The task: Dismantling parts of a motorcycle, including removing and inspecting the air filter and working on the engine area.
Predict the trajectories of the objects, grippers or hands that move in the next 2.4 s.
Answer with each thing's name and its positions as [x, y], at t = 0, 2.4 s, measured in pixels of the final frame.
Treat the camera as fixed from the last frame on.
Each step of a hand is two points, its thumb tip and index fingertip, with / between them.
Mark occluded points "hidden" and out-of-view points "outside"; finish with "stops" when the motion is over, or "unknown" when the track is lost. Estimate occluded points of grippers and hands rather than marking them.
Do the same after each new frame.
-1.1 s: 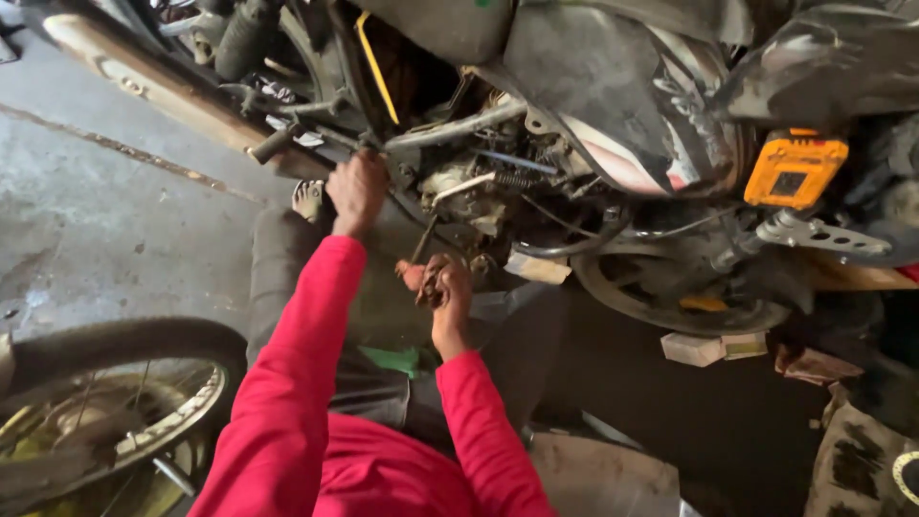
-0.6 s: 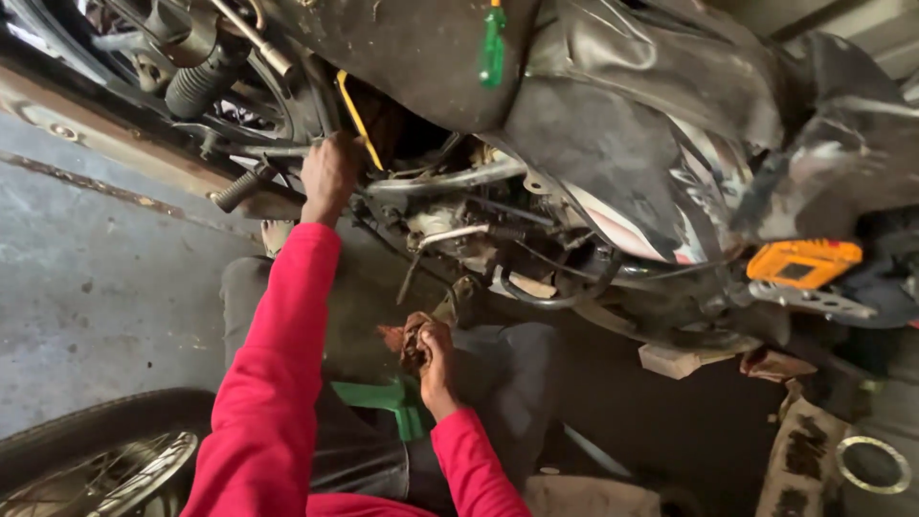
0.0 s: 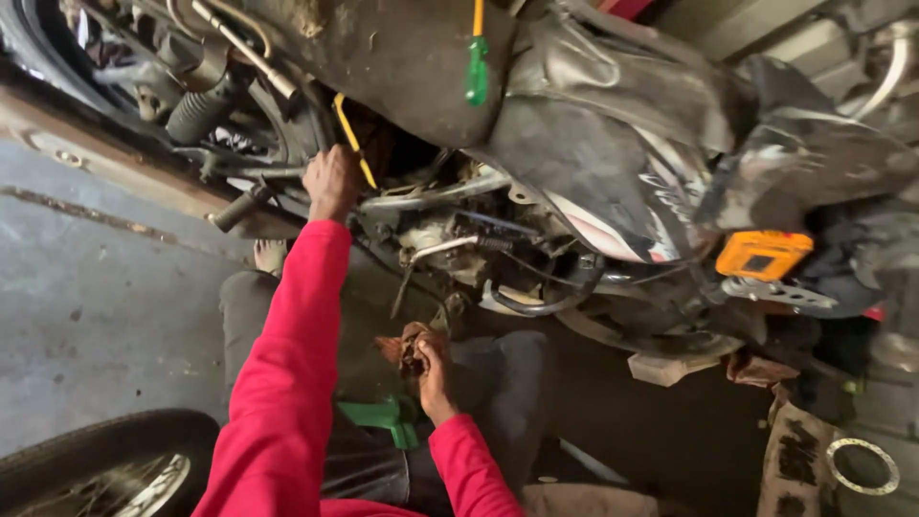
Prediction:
right hand: [422, 344]/[423, 341] [452, 336]/[436, 331]

